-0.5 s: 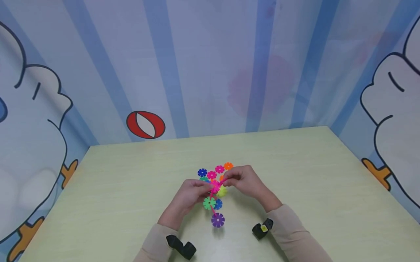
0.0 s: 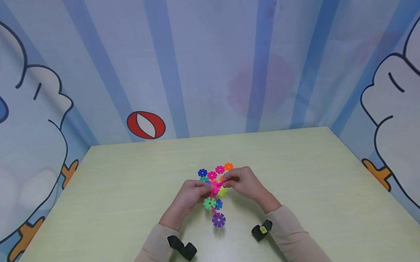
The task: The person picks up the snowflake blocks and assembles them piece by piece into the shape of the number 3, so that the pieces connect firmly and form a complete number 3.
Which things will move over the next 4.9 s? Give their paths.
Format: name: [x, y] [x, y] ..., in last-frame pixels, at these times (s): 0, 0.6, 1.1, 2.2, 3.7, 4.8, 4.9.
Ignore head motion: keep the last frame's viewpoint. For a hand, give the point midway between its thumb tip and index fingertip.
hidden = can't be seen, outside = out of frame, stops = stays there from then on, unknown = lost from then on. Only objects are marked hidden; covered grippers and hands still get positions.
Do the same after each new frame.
snowflake block chain with purple end: [210, 204] [212, 209] [208, 213] [198, 206] [202, 210] stops
pink snowflake block: [221, 183] [219, 187] [215, 190] [205, 183] [210, 186] [213, 189] [213, 189]
light blue snowflake block: [219, 204] [219, 204] [219, 204] [217, 204] [220, 181] [221, 186] [221, 186]
left hand: [213, 182] [215, 183] [216, 185] [205, 179] [209, 183] [212, 185] [213, 185]
right hand: [221, 181] [220, 181] [216, 185] [214, 198] [218, 175] [218, 178] [218, 179]

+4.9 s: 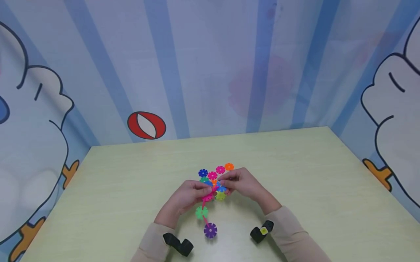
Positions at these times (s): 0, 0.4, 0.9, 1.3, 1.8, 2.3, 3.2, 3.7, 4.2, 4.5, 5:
snowflake block chain with purple end: [202, 213] [204, 214] [206, 222] [202, 220] [201, 216] [200, 215] [203, 214] [204, 215] [206, 215] stops
light blue snowflake block: [221, 186] [222, 186] [219, 193] [212, 188] [208, 184] [207, 184] [209, 183] [210, 183] [211, 184] stops
yellow snowflake block: [220, 196] [220, 196] [220, 196] [220, 196] [220, 196] [221, 194] [222, 181] stops
left hand: [213, 185] [214, 186] [216, 188] [210, 183] [206, 179] [206, 179] [206, 178] [208, 178] [210, 179] [210, 181] [210, 182]
right hand: [219, 179] [218, 179] [215, 184] [217, 181] [217, 187] [218, 190] [221, 176] [221, 175] [220, 177] stops

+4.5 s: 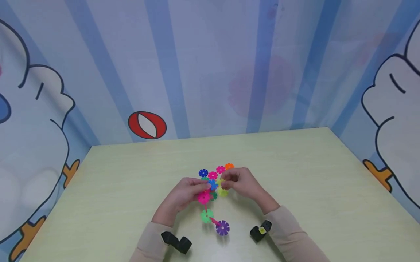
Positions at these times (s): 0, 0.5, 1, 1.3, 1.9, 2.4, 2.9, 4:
light blue snowflake block: [213, 186] [213, 186] [211, 194] [209, 197] [207, 197] stops
yellow snowflake block: [220, 182] [220, 182] [217, 189] [216, 191] [215, 190] stops
right hand: [220, 179] [220, 180] [217, 184] [215, 187] [216, 185] [220, 186] [221, 187] [220, 178]

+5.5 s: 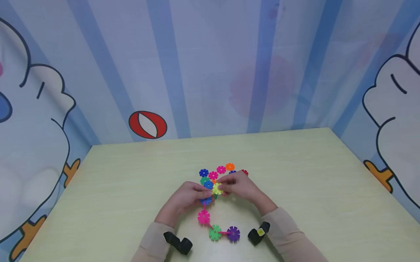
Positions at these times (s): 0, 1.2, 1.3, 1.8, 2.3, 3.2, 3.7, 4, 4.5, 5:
snowflake block chain with purple end: [205, 218] [201, 223] [201, 223] [200, 222] [200, 223] [201, 222] [201, 223] [200, 223] [202, 223] [202, 227]
pink snowflake block: [204, 209] [199, 214] [198, 214] [197, 214] [198, 215] [197, 215] [198, 215] [198, 215] [200, 215] [199, 218]
light blue snowflake block: [206, 200] [197, 205] [196, 206] [195, 205] [195, 206] [195, 206] [196, 206] [196, 207] [197, 207] [197, 210]
yellow snowflake block: [217, 188] [206, 191] [205, 190] [203, 190] [204, 190] [203, 190] [204, 191] [204, 191] [206, 192] [205, 195]
green snowflake block: [213, 195] [213, 195] [213, 195] [211, 194] [212, 195] [213, 186] [212, 187] stops
left hand: [213, 188] [203, 186] [203, 186] [200, 185] [201, 185] [201, 185] [202, 186] [203, 186] stops
right hand: [217, 182] [213, 184] [212, 185] [209, 190] [211, 191] [214, 183] [212, 184] stops

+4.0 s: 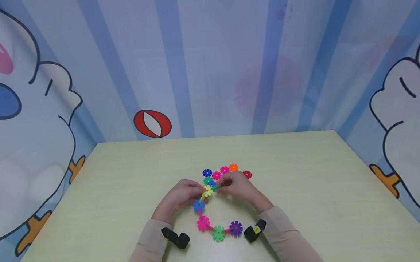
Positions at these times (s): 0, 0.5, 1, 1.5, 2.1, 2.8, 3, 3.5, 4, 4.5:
orange snowflake block: hidden hidden hidden hidden hidden [228, 179] [228, 179] [229, 178] [225, 183] [221, 187]
right hand: [216, 185] [216, 187] [216, 188] [214, 188] [221, 178] [226, 175] [226, 175] [226, 176] [225, 176] [221, 181]

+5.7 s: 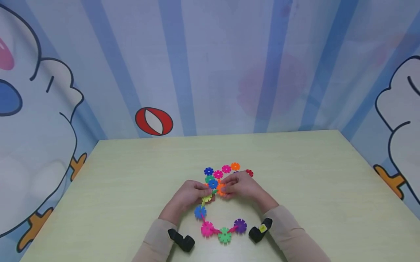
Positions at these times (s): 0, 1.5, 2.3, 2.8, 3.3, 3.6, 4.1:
snowflake block chain with purple end: [207, 229] [215, 240] [215, 240] [215, 240] [215, 241] stops
pink snowflake block: [203, 221] [208, 233] [208, 233] [208, 233] [208, 234] [209, 235] [207, 237]
light blue snowflake block: [200, 213] [203, 225] [203, 226] [203, 226] [202, 226] [203, 228] [200, 230]
yellow snowflake block: [203, 204] [204, 216] [204, 216] [203, 216] [204, 217] [203, 218] [200, 221]
yellow snowflake block: [207, 198] [205, 207] [205, 207] [205, 207] [205, 209] [205, 209] [200, 211]
green snowflake block: [215, 192] [211, 200] [212, 201] [211, 200] [211, 201] [211, 202] [206, 204]
orange snowflake block: [222, 189] [219, 197] [219, 196] [218, 196] [218, 197] [218, 198] [213, 199]
right hand: [221, 182] [217, 186] [243, 166] [243, 168] [244, 171] stops

